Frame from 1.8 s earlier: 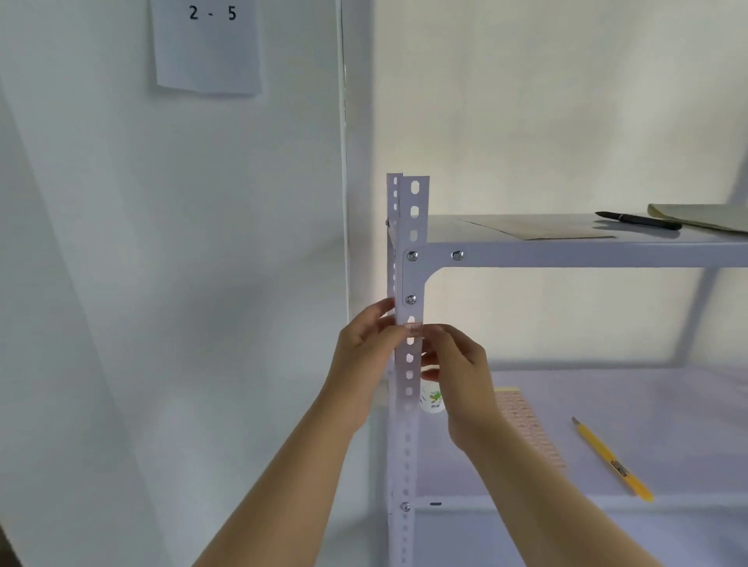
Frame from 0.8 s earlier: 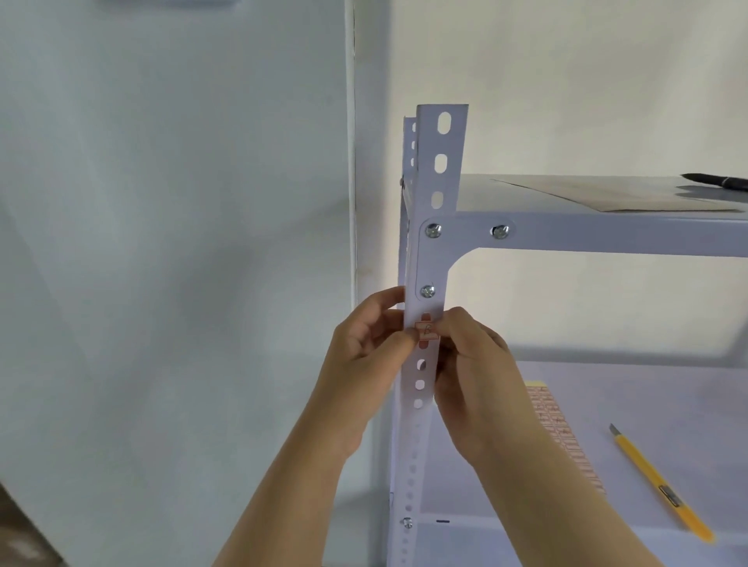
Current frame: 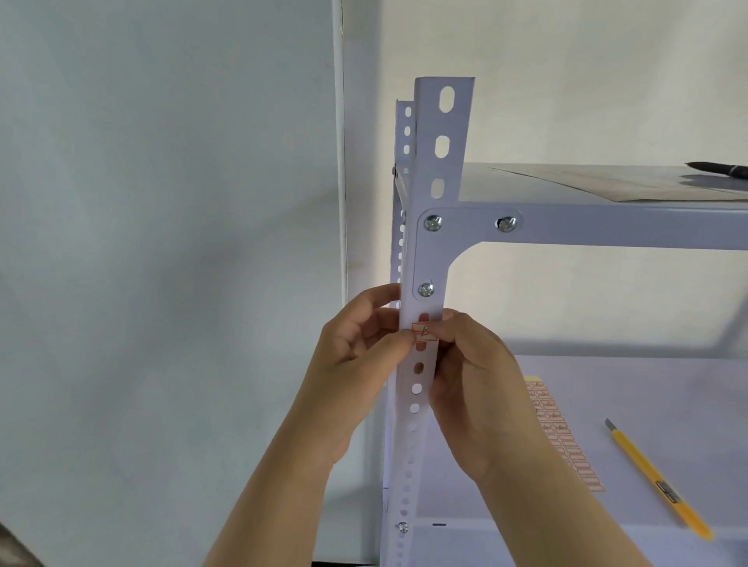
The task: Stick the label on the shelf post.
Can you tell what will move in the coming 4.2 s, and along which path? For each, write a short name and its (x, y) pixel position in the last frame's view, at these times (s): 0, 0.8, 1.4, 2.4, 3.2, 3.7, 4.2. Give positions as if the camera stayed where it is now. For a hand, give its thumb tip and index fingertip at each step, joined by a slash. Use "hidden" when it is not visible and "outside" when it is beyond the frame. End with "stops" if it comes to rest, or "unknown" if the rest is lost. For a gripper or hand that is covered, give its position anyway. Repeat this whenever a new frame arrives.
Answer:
right hand: (427, 330)/(398, 328) (427, 328)/(395, 326) (431, 325)/(394, 319) (424, 332)/(395, 330) (437, 330)/(441, 323) (446, 319)/(448, 332) (443, 327)/(450, 337)

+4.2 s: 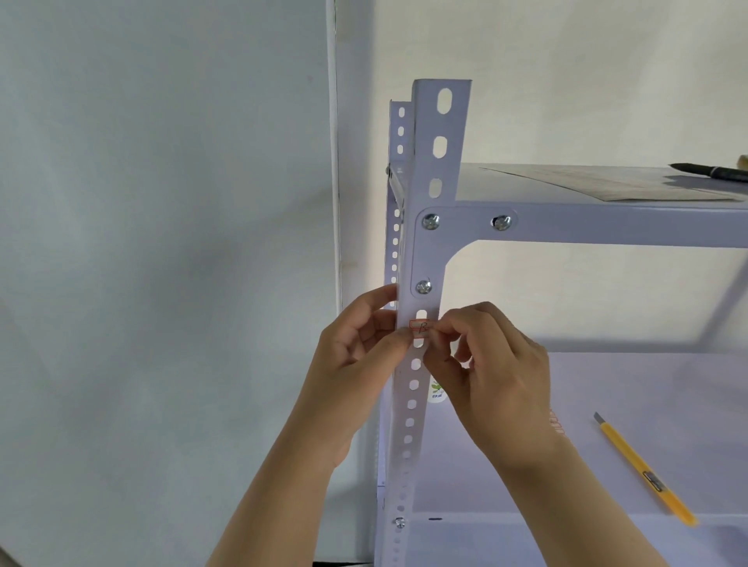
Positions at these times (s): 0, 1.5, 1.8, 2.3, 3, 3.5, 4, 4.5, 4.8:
right hand: (440, 324)/(447, 333) (421, 324)/(396, 318) (417, 327)/(389, 315) (421, 329)/(392, 319) (427, 324)/(392, 318) (418, 329)/(389, 313) (425, 323)/(394, 319) (424, 326)/(393, 316) (420, 328)/(394, 317)

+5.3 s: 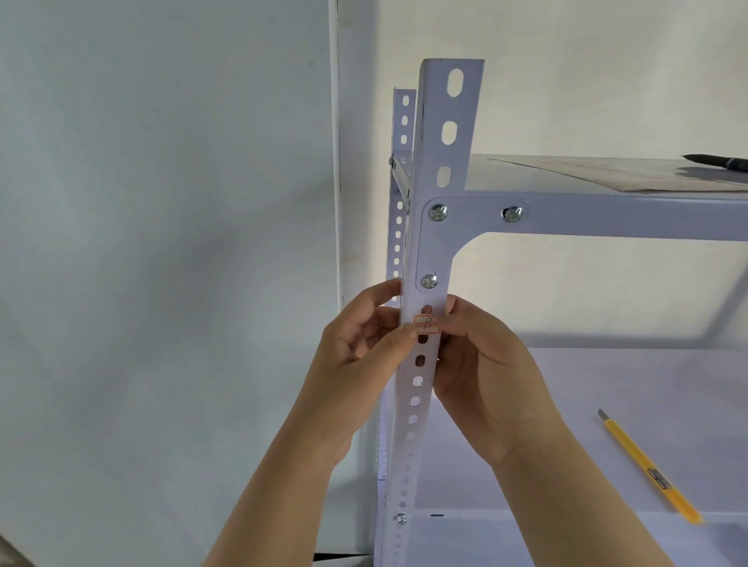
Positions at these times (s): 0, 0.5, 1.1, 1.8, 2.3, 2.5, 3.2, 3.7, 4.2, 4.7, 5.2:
right hand: (429, 316)/(396, 310) (423, 321)/(392, 316) (424, 321)/(390, 307) (426, 330)/(408, 323) (445, 327)/(443, 327) (445, 318)/(446, 320) (450, 309)/(449, 321) (448, 308)/(449, 325) (449, 308)/(451, 326) (449, 314)/(448, 317) (447, 307)/(444, 322)

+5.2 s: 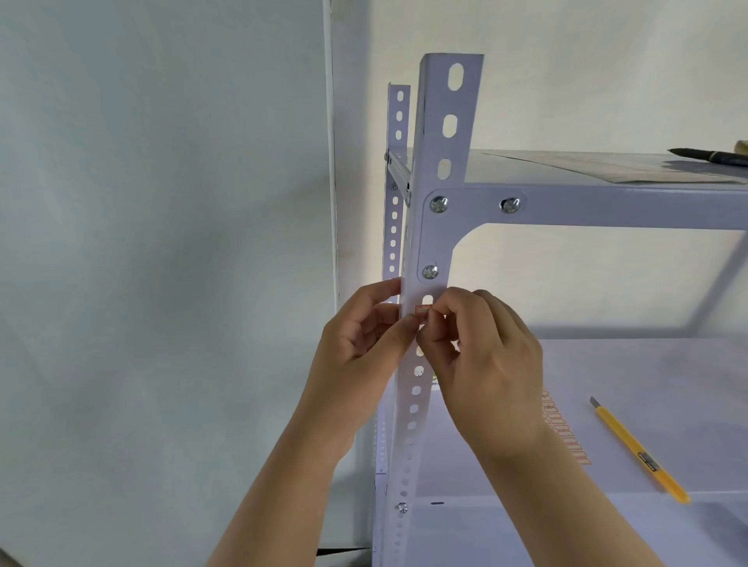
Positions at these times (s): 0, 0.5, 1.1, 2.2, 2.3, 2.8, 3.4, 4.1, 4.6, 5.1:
left hand: (412, 318)/(418, 285) (414, 317)/(418, 283) (413, 319)/(417, 284) (411, 318)/(416, 282) (413, 317)/(416, 282) (414, 314)/(417, 280) (422, 317)/(398, 290) (425, 307)/(446, 290) (421, 327)/(446, 294) (425, 311)/(448, 292)
right hand: (448, 297)/(445, 313) (447, 307)/(447, 302) (446, 302)/(446, 312) (459, 313)/(454, 320) (462, 317)/(457, 325) (446, 309)/(452, 298) (426, 311)/(446, 310) (430, 310)/(444, 307) stops

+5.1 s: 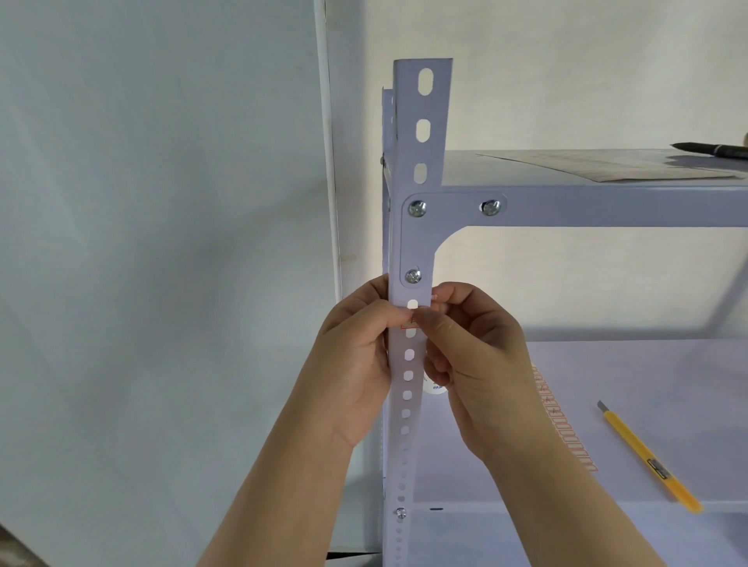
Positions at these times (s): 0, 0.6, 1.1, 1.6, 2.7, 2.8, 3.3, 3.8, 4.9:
left hand: (410, 315)/(436, 295) (410, 323)/(435, 296) (411, 319)/(438, 294) (418, 322)/(444, 290) (414, 334)/(439, 299) (412, 338)/(433, 294) (396, 317)/(392, 309) (391, 305)/(389, 317) (397, 316)/(388, 326)
right hand: (417, 316)/(430, 312) (416, 314)/(429, 310) (417, 315)/(429, 312) (417, 314)/(429, 311) (417, 315)/(430, 313) (416, 316)/(430, 313) (420, 318)/(432, 314) (422, 324)/(435, 319) (436, 320)/(438, 319)

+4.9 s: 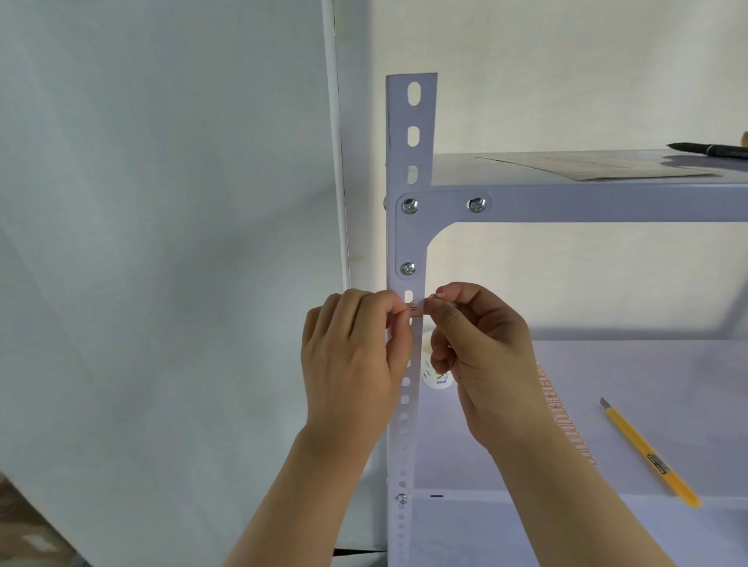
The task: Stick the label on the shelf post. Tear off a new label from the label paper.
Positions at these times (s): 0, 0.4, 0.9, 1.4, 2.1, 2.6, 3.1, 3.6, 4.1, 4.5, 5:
small red-bordered label: (417, 307) (420, 307) (424, 308) (429, 309) (441, 317) (453, 314) (464, 311) (483, 305) (503, 311) (530, 318) (557, 324)
left hand: (394, 306)/(386, 316) (398, 306)/(390, 304) (398, 315)/(393, 321) (400, 328)/(397, 336) (423, 319)/(424, 318) (441, 317)/(439, 313) (457, 314)/(455, 289) (468, 312)/(475, 296) (481, 314)/(489, 302) (512, 314)/(515, 316) (537, 321)/(570, 317)
right hand: (430, 310)/(432, 308) (431, 311)/(435, 309) (433, 314)/(434, 308) (445, 310)/(437, 311) (465, 315)/(448, 321) (467, 316)/(459, 319) (475, 316)/(466, 322) (499, 311)/(489, 306) (512, 317)/(501, 313) (543, 322)/(533, 326) (568, 324)/(560, 321)

